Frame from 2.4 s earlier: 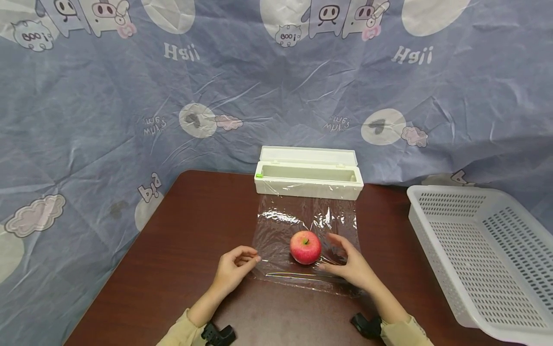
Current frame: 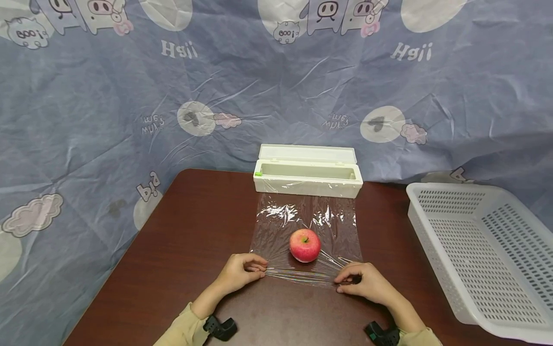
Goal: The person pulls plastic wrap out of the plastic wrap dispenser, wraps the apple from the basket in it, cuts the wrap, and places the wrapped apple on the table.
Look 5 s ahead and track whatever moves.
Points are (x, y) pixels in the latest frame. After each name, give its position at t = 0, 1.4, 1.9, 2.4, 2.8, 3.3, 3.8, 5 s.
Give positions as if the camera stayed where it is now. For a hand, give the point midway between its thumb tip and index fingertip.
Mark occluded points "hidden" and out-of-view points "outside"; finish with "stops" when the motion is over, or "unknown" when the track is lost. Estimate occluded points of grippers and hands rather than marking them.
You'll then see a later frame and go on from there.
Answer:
clear plastic wrap sheet: (306, 235) (305, 230) (305, 227) stops
left hand: (272, 269) (272, 266) (271, 259) (273, 254) (276, 247) (282, 239) (285, 236) (290, 228)
right hand: (343, 286) (346, 279) (345, 269) (345, 258) (343, 252) (338, 246) (333, 243) (334, 235)

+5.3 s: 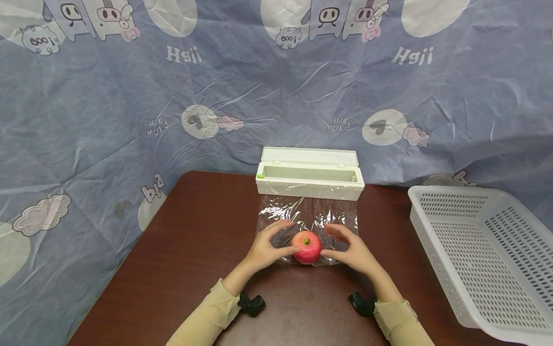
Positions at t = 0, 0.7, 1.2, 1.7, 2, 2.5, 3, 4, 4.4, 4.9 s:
red apple: (307, 247) (307, 247) (307, 247) (306, 246) (307, 244) (308, 242) (308, 240) (309, 235) stops
left hand: (302, 236) (307, 244) (310, 249) (310, 246) (311, 243) (309, 237) (309, 233) (310, 226) stops
right hand: (330, 240) (321, 244) (319, 246) (319, 245) (319, 243) (322, 237) (322, 234) (318, 235) stops

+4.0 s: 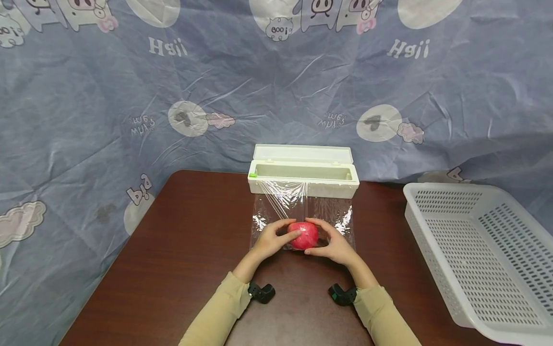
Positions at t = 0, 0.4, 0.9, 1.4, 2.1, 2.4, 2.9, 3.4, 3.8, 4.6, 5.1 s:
red apple: (302, 235) (302, 234) (302, 232) (302, 229) (302, 228) (302, 227) (301, 226) (301, 225) (301, 225) (302, 222) (302, 220)
right hand: (312, 235) (312, 233) (312, 231) (313, 228) (313, 228) (313, 226) (311, 225) (310, 225) (309, 224) (310, 220) (311, 219)

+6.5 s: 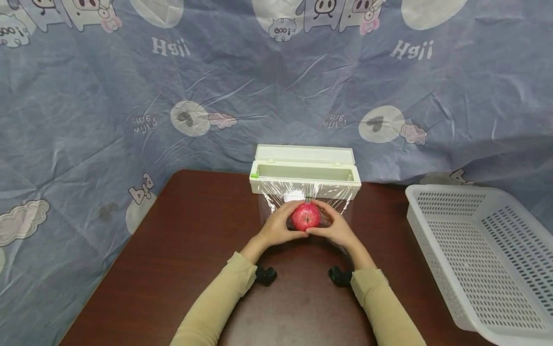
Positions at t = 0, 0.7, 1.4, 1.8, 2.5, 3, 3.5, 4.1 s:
red apple: (306, 218) (305, 215) (306, 214) (306, 213) (308, 207) (308, 209) (309, 215) (308, 218)
left hand: (313, 218) (311, 215) (311, 214) (312, 211) (312, 206) (314, 208) (316, 212) (316, 214)

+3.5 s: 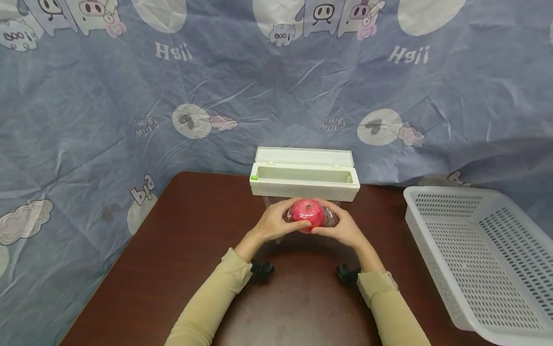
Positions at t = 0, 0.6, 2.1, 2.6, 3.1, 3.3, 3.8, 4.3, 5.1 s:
red apple: (308, 215) (308, 219) (308, 215) (307, 211) (308, 207) (307, 206) stops
left hand: (315, 213) (315, 215) (312, 214) (311, 210) (310, 207) (308, 205) stops

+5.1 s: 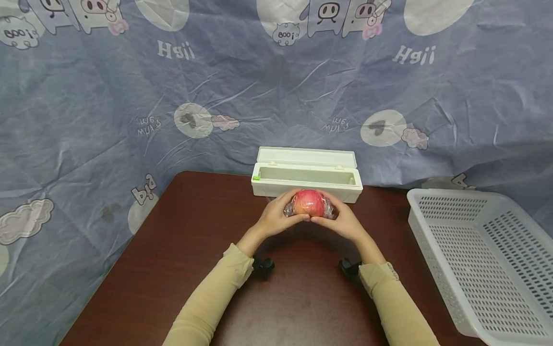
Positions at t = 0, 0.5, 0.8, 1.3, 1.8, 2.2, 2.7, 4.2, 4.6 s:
left hand: (312, 203) (313, 205) (311, 204) (310, 205) (309, 204) (310, 204) (300, 202) (300, 203) (309, 203)

